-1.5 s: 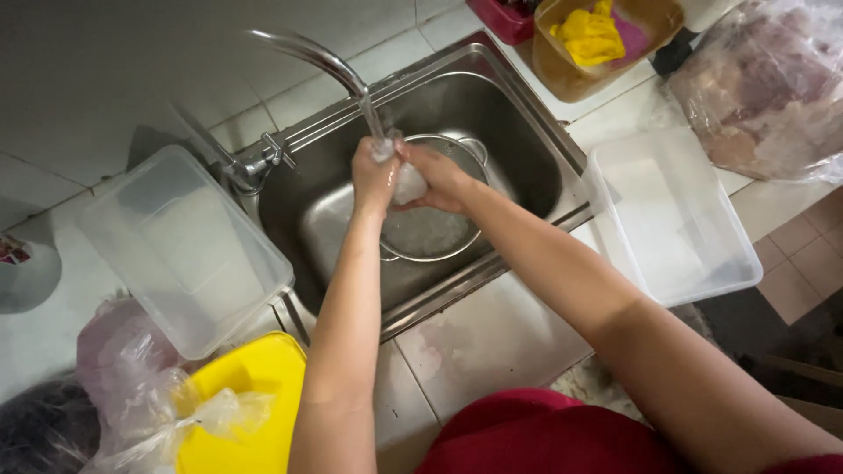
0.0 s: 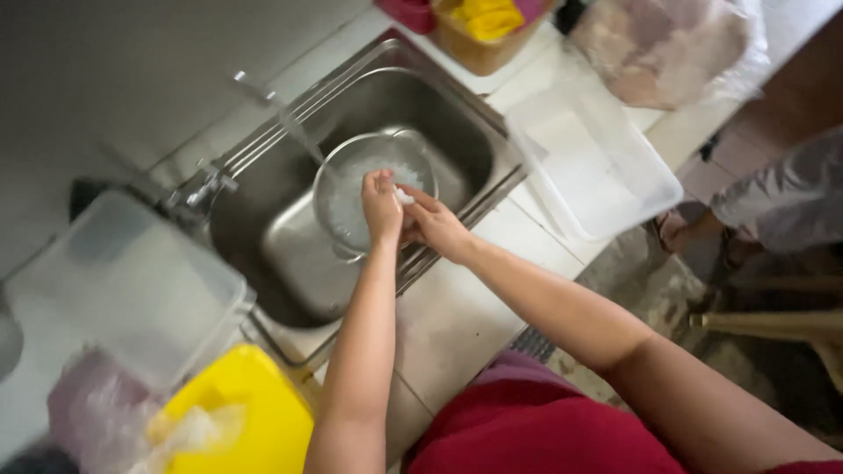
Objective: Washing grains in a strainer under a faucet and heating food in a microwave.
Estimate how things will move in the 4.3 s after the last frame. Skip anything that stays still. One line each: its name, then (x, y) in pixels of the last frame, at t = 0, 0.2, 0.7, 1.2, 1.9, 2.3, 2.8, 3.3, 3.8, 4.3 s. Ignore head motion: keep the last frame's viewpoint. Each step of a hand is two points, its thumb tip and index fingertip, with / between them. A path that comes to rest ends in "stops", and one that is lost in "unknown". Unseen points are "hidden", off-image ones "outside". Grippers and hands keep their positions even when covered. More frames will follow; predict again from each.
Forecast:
small clear plastic bag: (402, 196) (434, 199) (520, 252) (823, 322) (712, 191) hidden hidden hidden hidden hidden
metal strainer with white grains: (374, 192) (374, 192) (374, 192) (374, 192) (374, 192) (374, 192) (346, 213) (362, 230) (340, 246) (343, 243)
left hand: (385, 173)/(394, 176) (422, 175)/(430, 165) (479, 194)/(465, 157) outside (733, 290)/(723, 256) (564, 249)/(565, 241) (318, 226)/(296, 217) (313, 263)/(308, 257) (286, 280)/(282, 264) (287, 272)/(276, 254)
right hand: (409, 208)/(398, 190) (432, 217)/(430, 192) (528, 271)/(525, 247) (822, 341)/(828, 321) (715, 220)/(714, 212) (809, 176)/(804, 173) (358, 298)/(342, 285) (332, 213)/(348, 191) (326, 248)/(321, 241) (329, 253)/(340, 253)

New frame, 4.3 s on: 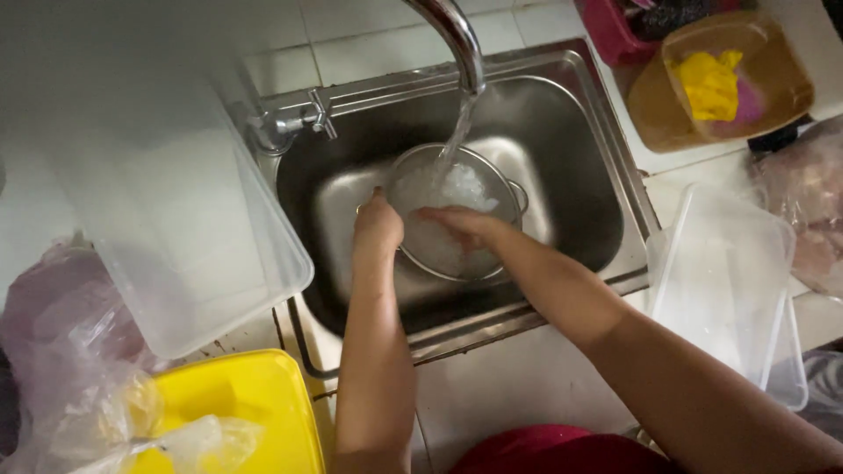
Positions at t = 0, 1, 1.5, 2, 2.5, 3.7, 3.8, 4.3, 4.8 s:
left hand: (381, 213)/(375, 186) (391, 224)/(382, 191) (393, 218)/(383, 194) (391, 215)/(384, 190) (393, 212)/(383, 185) (393, 205)/(387, 183) (393, 205)/(385, 180) (398, 207)/(391, 182) (392, 201)/(388, 181)
right hand: (426, 212)/(426, 214) (444, 227)/(426, 202) (436, 224)/(436, 216) (412, 204)/(411, 194) (459, 200)/(472, 174) (415, 244)/(404, 222) (440, 240)/(421, 225) (455, 197)/(469, 180) (432, 204)/(431, 202)

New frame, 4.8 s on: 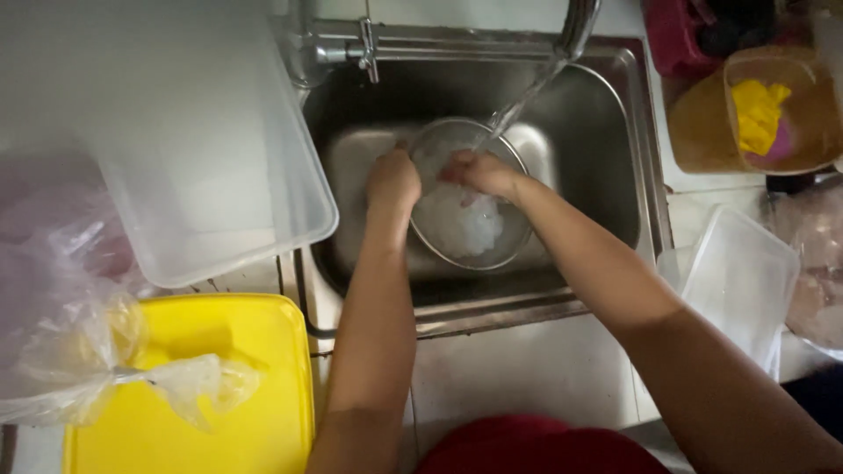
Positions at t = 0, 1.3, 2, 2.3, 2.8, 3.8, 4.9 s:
metal strainer with white grains: (468, 194) (473, 193) (469, 191) (469, 193) (467, 193) (471, 190) (492, 78)
left hand: (402, 167)/(402, 144) (405, 176)/(407, 146) (399, 177)/(402, 144) (398, 174)/(402, 144) (396, 173)/(398, 147) (403, 173)/(397, 144) (445, 148)/(409, 106)
right hand: (444, 177)/(443, 176) (394, 187)/(383, 175) (475, 185)/(468, 179) (436, 168)/(446, 157) (440, 168)/(449, 156) (474, 187)/(484, 189) (550, 127)/(558, 105)

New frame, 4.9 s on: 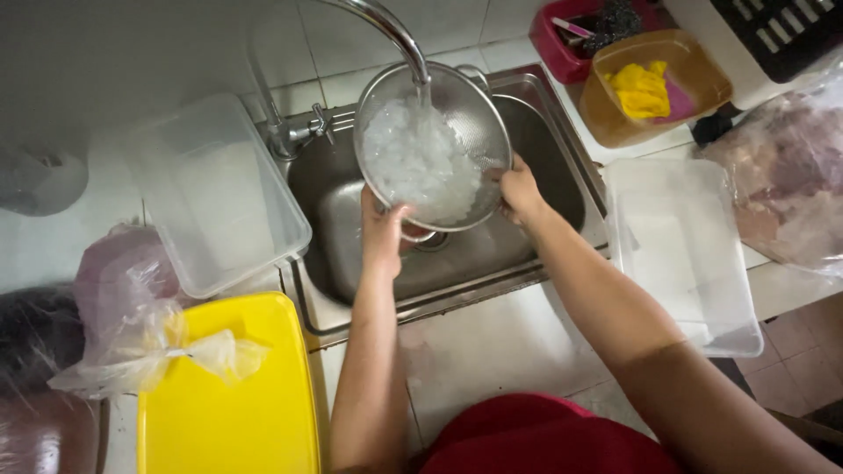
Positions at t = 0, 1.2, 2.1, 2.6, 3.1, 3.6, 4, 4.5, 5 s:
metal strainer with white grains: (432, 146) (424, 172) (427, 173) (425, 178) (431, 169) (427, 166) (430, 171) (443, 173) (429, 167)
left hand: (405, 203)/(377, 181) (360, 190)/(384, 178) (363, 191)/(387, 179) (379, 187)/(379, 186) (377, 188)/(388, 177) (375, 189)/(379, 175) (385, 187)/(380, 179) (378, 182)/(394, 175) (378, 181)/(374, 177)
right hand: (491, 168)/(494, 151) (421, 202)/(409, 173) (397, 204)/(390, 187) (436, 181)/(450, 182) (398, 164)/(412, 155) (425, 186)/(413, 165) (413, 173)/(422, 171) (394, 182)/(395, 167) (438, 176)/(456, 185)

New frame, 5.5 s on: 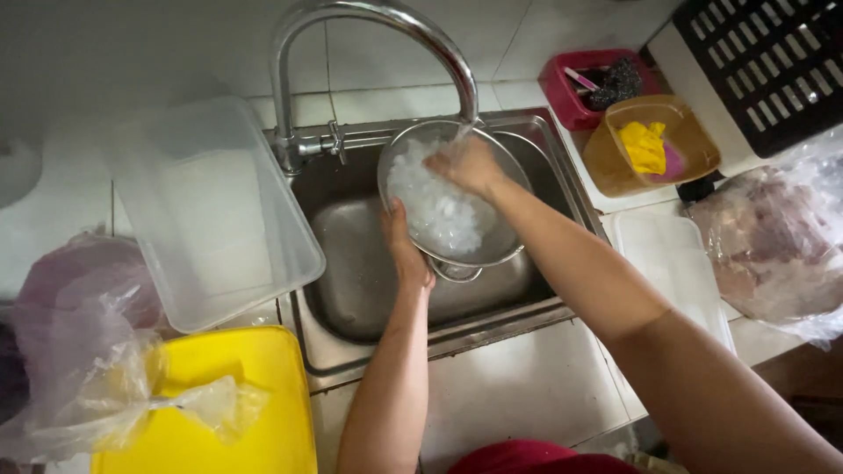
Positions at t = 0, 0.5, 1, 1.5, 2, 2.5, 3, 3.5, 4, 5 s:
right hand: (426, 167)/(438, 166) (432, 218)/(419, 195) (420, 189)/(422, 189) (446, 192)/(461, 196) (421, 179)/(438, 165) (417, 221)/(404, 198) (439, 197)/(458, 193) (416, 155)/(425, 148) (440, 209)/(425, 181) (448, 200)/(464, 219)

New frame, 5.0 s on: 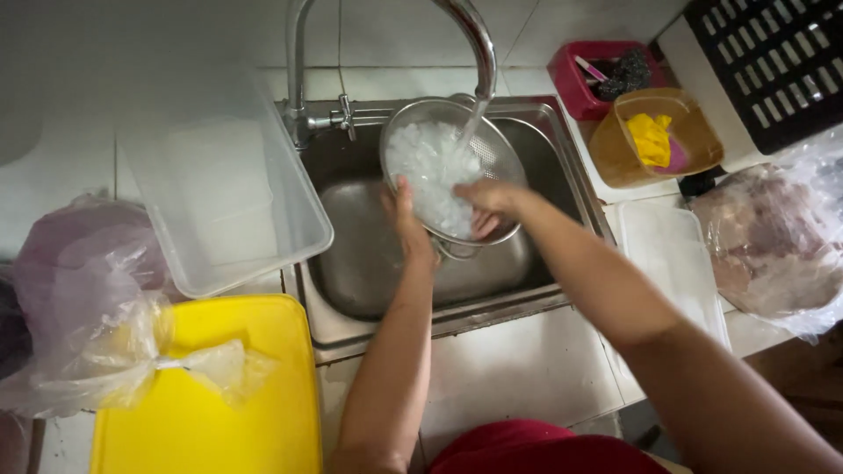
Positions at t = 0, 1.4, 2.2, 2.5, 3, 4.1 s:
metal strainer with white grains: (453, 171) (459, 169) (458, 171) (466, 168) (472, 178) (450, 171)
left hand: (398, 180)/(391, 175) (396, 178)/(402, 174) (386, 177)/(413, 168) (395, 174)/(415, 164) (399, 178)/(423, 175) (391, 174)/(408, 168)
right hand: (456, 187)/(469, 207) (453, 167)/(468, 164) (420, 208)/(409, 183) (458, 147)/(468, 117) (424, 141)/(437, 139) (414, 145)/(420, 156)

